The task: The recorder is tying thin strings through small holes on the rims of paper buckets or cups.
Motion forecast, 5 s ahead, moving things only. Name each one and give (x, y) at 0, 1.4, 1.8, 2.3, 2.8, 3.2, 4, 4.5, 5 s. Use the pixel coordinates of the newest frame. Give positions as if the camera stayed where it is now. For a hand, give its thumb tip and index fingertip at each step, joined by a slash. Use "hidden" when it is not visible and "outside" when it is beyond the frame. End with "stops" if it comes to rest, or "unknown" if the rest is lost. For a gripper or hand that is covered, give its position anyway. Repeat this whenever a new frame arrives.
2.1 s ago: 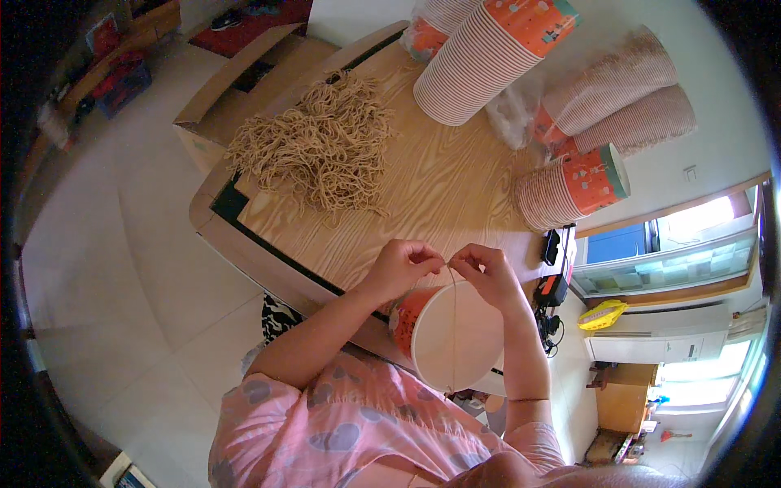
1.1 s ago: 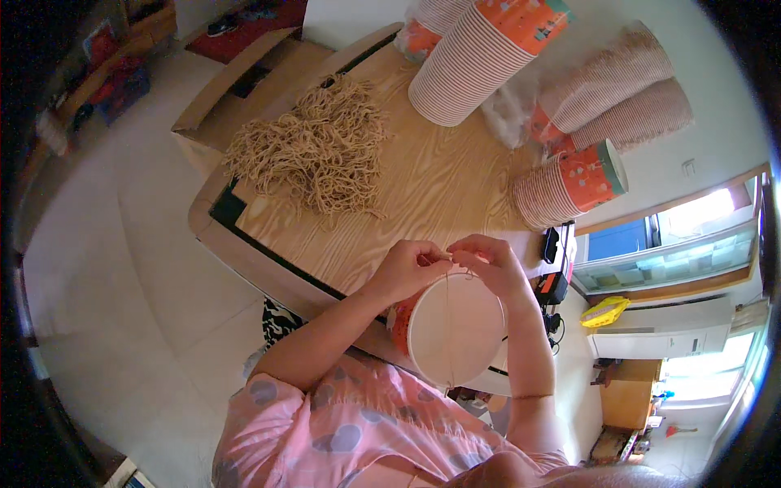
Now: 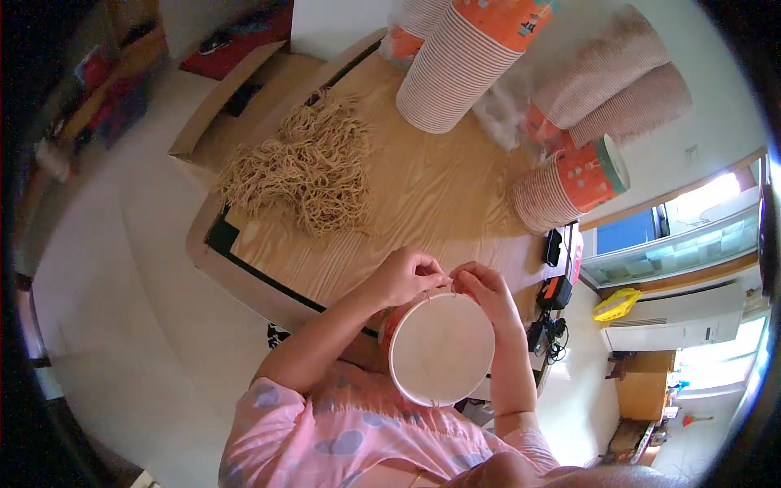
orange paper bucket: (439, 346) (434, 357) stops
right hand: (459, 279)/(456, 283) (453, 292)/(451, 295) (452, 308)/(451, 310) (454, 301)/(450, 305) (454, 303)/(453, 304) (454, 292)/(448, 296) (466, 298)/(464, 298) (459, 297)/(455, 300) (453, 306)/(454, 309)

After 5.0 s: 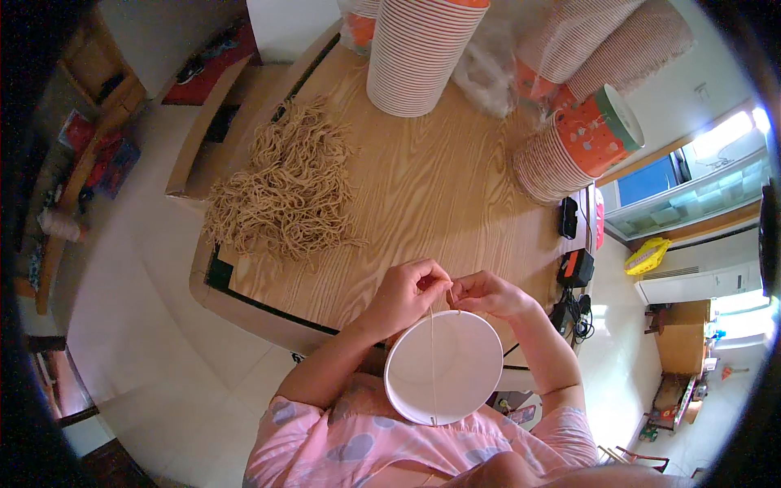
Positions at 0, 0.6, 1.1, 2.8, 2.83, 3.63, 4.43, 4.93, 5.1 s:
orange paper bucket: (443, 367) (447, 369) (452, 347) (646, 149) (648, 147) (638, 120) (607, 126) stops
thin tan string: (432, 339) (432, 336) (396, 354) hidden hidden hidden hidden hidden hidden
left hand: (447, 284)/(443, 284) (440, 286)/(437, 281) (405, 303)/(402, 297) (423, 261)/(423, 239) (423, 260)/(422, 239) (422, 262)/(419, 245) stops
right hand: (456, 309)/(458, 310) (472, 312)/(473, 313) (493, 306)/(491, 305) (684, 194)/(694, 161) (688, 189)/(698, 156) (675, 154)/(676, 135) (652, 144)/(649, 128) (647, 149)/(645, 132) (647, 152)/(644, 134)

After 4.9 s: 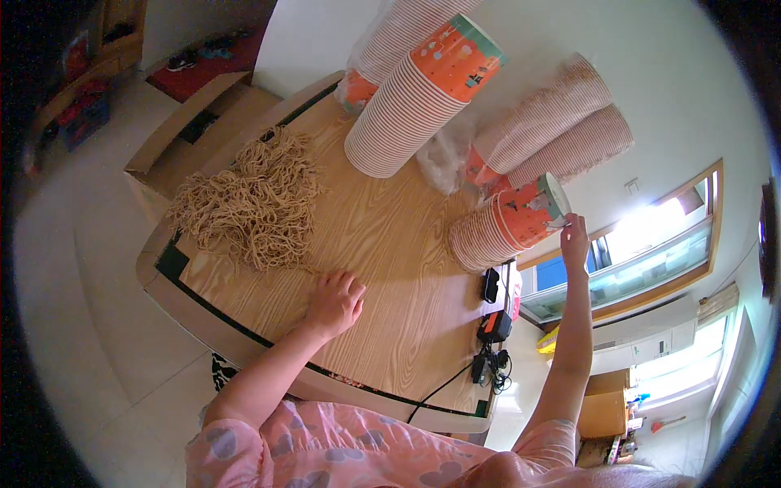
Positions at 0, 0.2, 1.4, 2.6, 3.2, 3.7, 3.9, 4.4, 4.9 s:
stack of orange paper buckets: (442, 76) (442, 76) (442, 76) (450, 50) (513, 40) (423, 175) (411, 179) (399, 175) (417, 185)
orange paper bucket: (459, 57) (459, 57) (459, 57) (469, 42) (557, 44) (441, 182) (425, 183) (404, 179) (404, 175)
right hand: (568, 230)/(568, 215) (567, 232)/(567, 217) (485, 138)/(493, 126) (430, 118)/(451, 97) (483, 129)/(498, 112) (395, 261)/(416, 236) (385, 263)/(405, 239) (379, 259)/(400, 234) (414, 225)/(412, 224)

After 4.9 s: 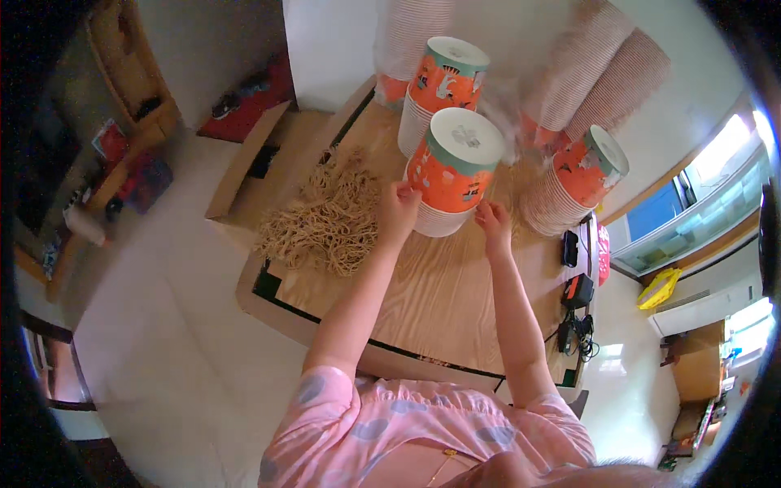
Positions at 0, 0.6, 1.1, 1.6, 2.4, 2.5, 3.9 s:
orange paper bucket: (454, 161) (460, 152) (453, 151) (434, 142) (462, 137) (459, 136) (454, 349)
left hand: (420, 195)/(406, 183) (417, 179)/(414, 183) (408, 173)/(404, 181) (397, 169)/(391, 176) (413, 163)/(411, 168) (414, 162)/(412, 168) (373, 309)/(389, 302)
right hand: (481, 204)/(479, 203) (483, 186)/(485, 195) (477, 181)/(480, 191) (471, 175)/(473, 183) (483, 166)/(487, 169) (484, 164)/(487, 168) (487, 347)/(495, 347)

